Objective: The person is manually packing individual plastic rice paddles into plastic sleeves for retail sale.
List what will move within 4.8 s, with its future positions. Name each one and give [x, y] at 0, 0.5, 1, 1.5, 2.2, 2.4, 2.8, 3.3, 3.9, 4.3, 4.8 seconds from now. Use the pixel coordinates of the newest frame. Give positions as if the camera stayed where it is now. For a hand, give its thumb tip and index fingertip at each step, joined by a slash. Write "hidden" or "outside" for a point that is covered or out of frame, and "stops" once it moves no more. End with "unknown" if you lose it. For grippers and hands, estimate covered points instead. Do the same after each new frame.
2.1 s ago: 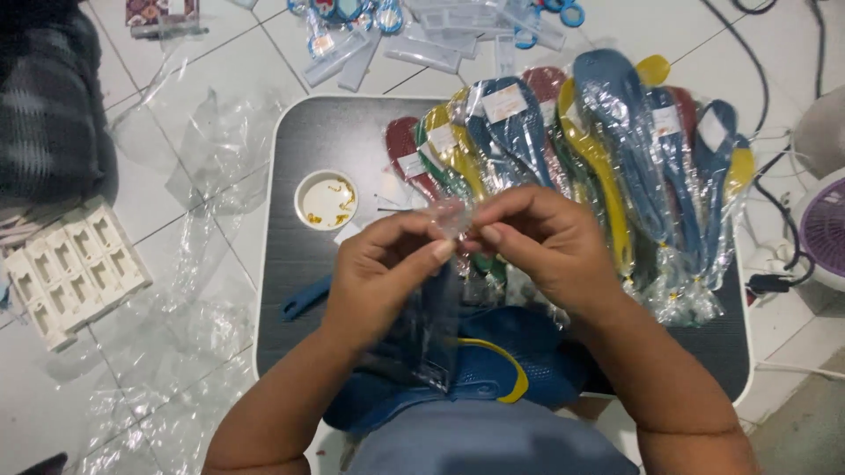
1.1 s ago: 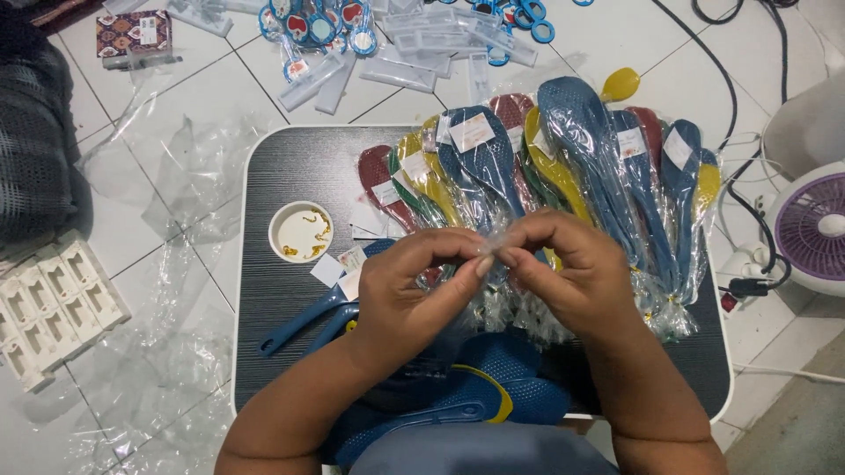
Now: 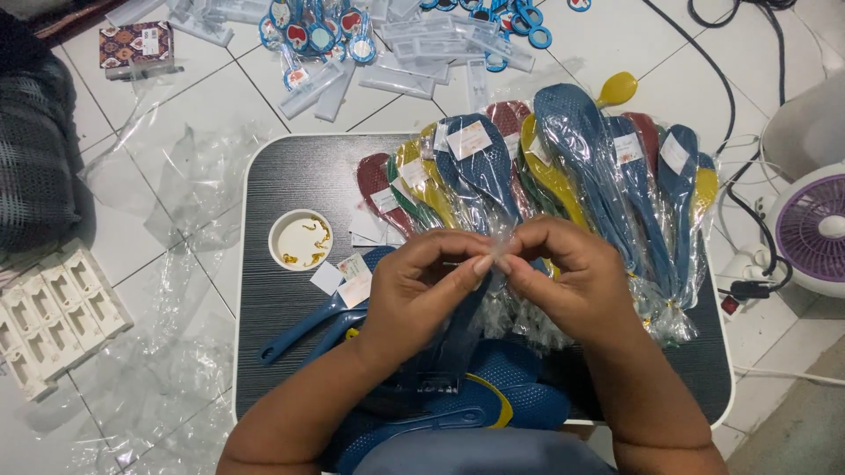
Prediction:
blue rice paddle in clear plastic sleeve: [456, 330] [453, 336] [454, 337] [455, 340] [434, 347] [430, 340] [439, 336] [435, 338] [441, 335] stops
gold twist tie: [495, 261] [491, 262] [493, 263] [499, 269] [488, 264] [483, 262] [485, 263] [487, 272] [485, 270] [485, 279] [491, 281]
left hand: [487, 261]/[491, 249] [482, 261]/[483, 256] [483, 265]/[486, 263] [490, 271]/[487, 272] [490, 268]/[490, 245] [479, 254]/[481, 243] [477, 253]/[482, 243] [486, 266]/[494, 239] [485, 268]/[486, 258] [488, 283]/[484, 267] [489, 286]/[487, 272]
right hand: [502, 261]/[507, 258] [497, 266]/[503, 261] [499, 270]/[503, 257] [502, 272]/[496, 259] [493, 268]/[497, 259] [492, 268]/[490, 255] [490, 271]/[493, 254] [485, 271]/[486, 266] [488, 276]/[488, 262] [484, 283]/[484, 271] [494, 284]/[493, 282]

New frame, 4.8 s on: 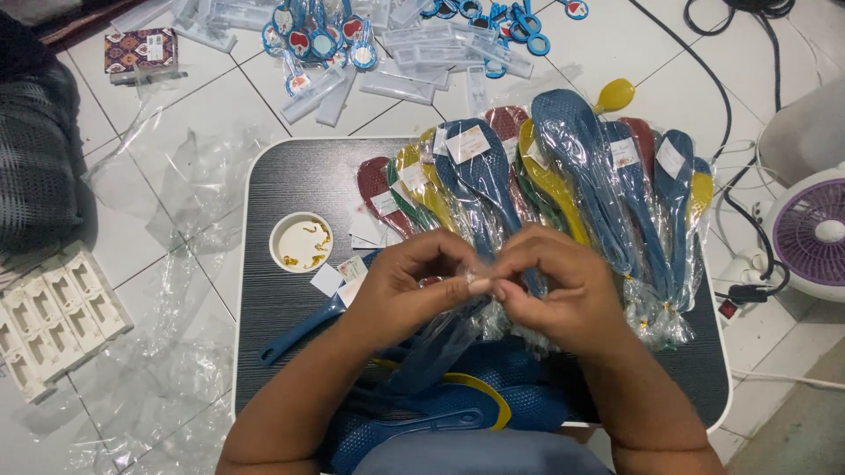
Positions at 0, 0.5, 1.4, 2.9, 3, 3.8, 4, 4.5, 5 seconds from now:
blue rice paddle in clear plastic sleeve: [441, 340] [442, 332] [440, 332] [445, 333] [444, 333] [455, 340] [456, 340] [458, 332] [463, 347]
gold twist tie: [490, 281] [488, 265] [483, 268] [494, 269] [493, 268] [505, 270] [506, 270] [503, 276] [507, 292]
left hand: [488, 286]/[486, 272] [483, 268]/[482, 249] [487, 263]/[482, 257] [483, 259]/[488, 247] [484, 259]/[489, 248] [493, 269]/[490, 244] [501, 271]/[495, 259] [494, 270]/[493, 268] [507, 292]/[506, 293]
right hand: [493, 284]/[492, 282] [495, 266]/[493, 266] [492, 274]/[489, 279] [504, 292]/[511, 304] [501, 290]/[508, 301] [512, 273]/[519, 211] [506, 271]/[514, 212] [514, 290]/[517, 206] [518, 299]/[514, 221]

